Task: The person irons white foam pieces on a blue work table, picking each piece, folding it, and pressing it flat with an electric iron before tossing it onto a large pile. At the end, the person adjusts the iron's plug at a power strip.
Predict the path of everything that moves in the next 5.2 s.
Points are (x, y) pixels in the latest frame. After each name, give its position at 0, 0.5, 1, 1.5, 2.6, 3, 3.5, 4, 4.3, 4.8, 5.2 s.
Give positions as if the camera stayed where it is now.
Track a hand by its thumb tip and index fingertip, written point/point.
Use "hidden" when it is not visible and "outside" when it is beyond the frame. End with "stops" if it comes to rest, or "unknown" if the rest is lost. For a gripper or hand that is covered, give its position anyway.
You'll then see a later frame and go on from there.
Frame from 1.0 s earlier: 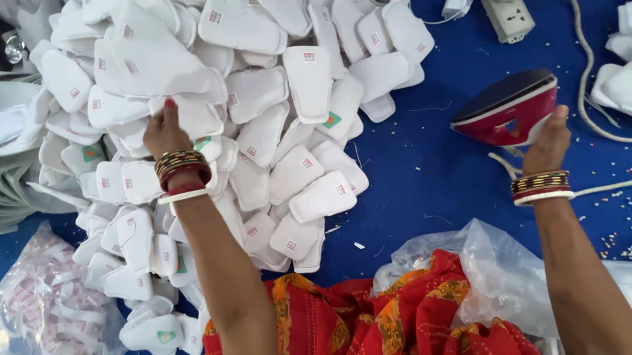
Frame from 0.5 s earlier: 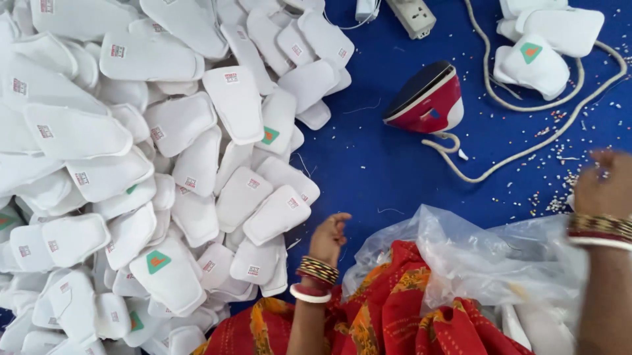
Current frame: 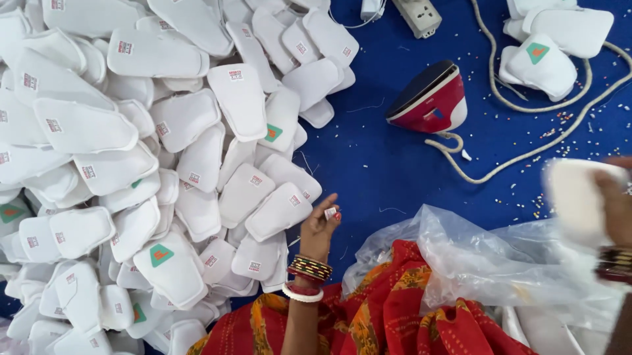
red and white electric iron: (431, 101) (431, 101) (431, 101) (431, 101) (369, 147) (364, 137) (357, 142) (359, 136) (430, 118) (466, 144) (444, 162)
white foam piece: (583, 197) (353, 180) (353, 183) (354, 184) (354, 181) (354, 181) (354, 180) (354, 180) (358, 189) stops
small red-printed label: (331, 212) (341, 196) (345, 181) (352, 166) stops
grey iron plug: hidden hidden hidden hidden hidden hidden hidden hidden outside outside (421, 27)
left hand: (338, 215)/(336, 196) (347, 200)/(330, 185) (353, 191)/(340, 175) (350, 190)/(345, 173) (348, 193)/(343, 165) (350, 198)/(349, 184) (351, 195)/(349, 187) (352, 195)/(349, 190) (347, 175)/(346, 170) (390, 40)/(392, 22) (435, 36)/outside
right hand: (564, 169)/(580, 169) (357, 176)/(359, 163) (358, 178)/(355, 172) (355, 161)/(356, 157) (350, 147)/(374, 129) (337, 145)/(357, 130) (328, 151)/(347, 137) (341, 138)/(361, 124) (467, 116)/(453, 130) (506, 127)/(479, 132) (434, 19)/(438, 1)

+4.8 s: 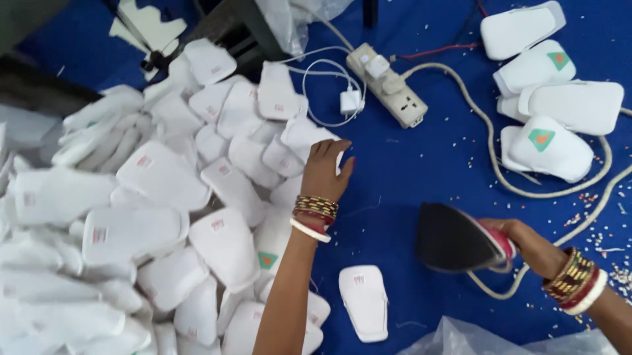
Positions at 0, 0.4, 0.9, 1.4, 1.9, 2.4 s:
red and white electric iron: (462, 240) (443, 263) stops
grey iron plug: (392, 84) (386, 116) (373, 113) (375, 114) (382, 108) (378, 116)
left hand: (349, 160)/(347, 144) (398, 135)/(355, 94) (380, 119)/(364, 118) (394, 121)/(365, 119) (381, 125)/(376, 122) (368, 116)/(367, 135)
right hand: (501, 220)/(474, 223) (392, 123)/(391, 105) (376, 119)/(375, 91) (373, 118)/(378, 90) (378, 118)/(381, 85) (369, 125)/(377, 96)

